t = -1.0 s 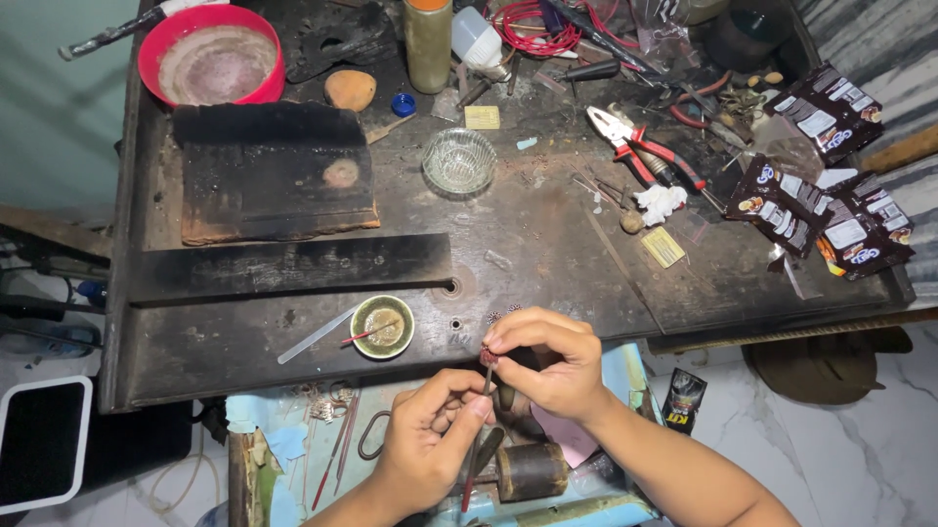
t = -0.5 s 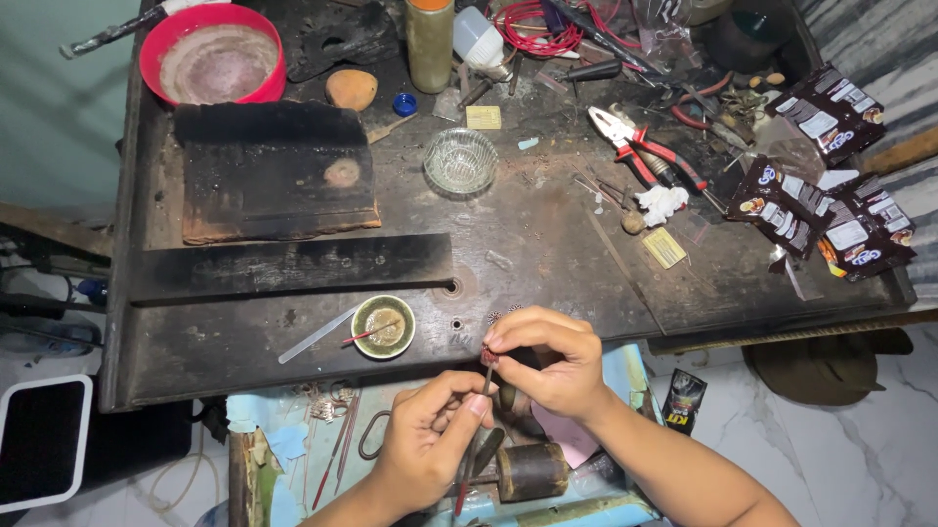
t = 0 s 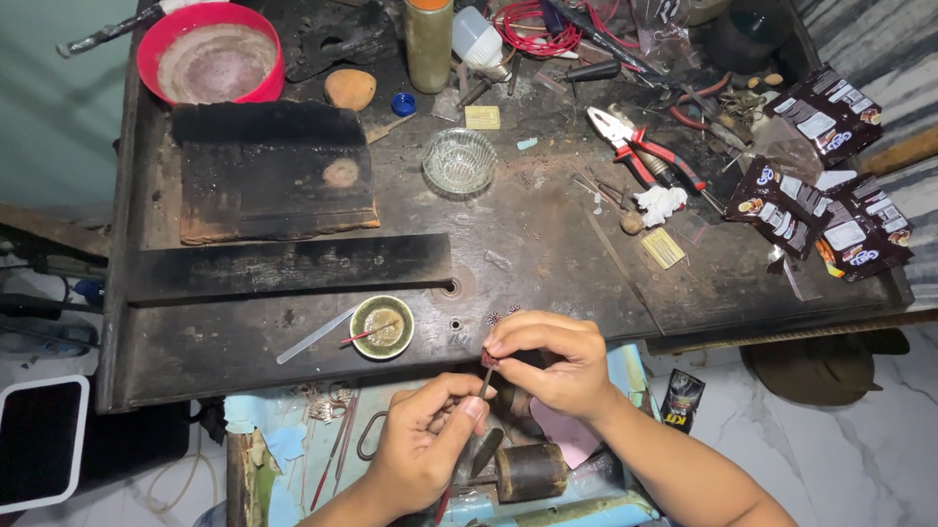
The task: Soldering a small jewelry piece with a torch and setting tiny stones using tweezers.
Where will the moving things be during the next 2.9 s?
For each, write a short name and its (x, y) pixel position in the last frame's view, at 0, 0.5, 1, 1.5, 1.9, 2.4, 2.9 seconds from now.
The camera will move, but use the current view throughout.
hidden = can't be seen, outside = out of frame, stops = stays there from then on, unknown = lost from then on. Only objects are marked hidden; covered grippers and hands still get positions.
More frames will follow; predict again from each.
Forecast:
thin needle file with red handle: (466, 442) (464, 446) (479, 445) (482, 442) (477, 436) (485, 451) (485, 443)

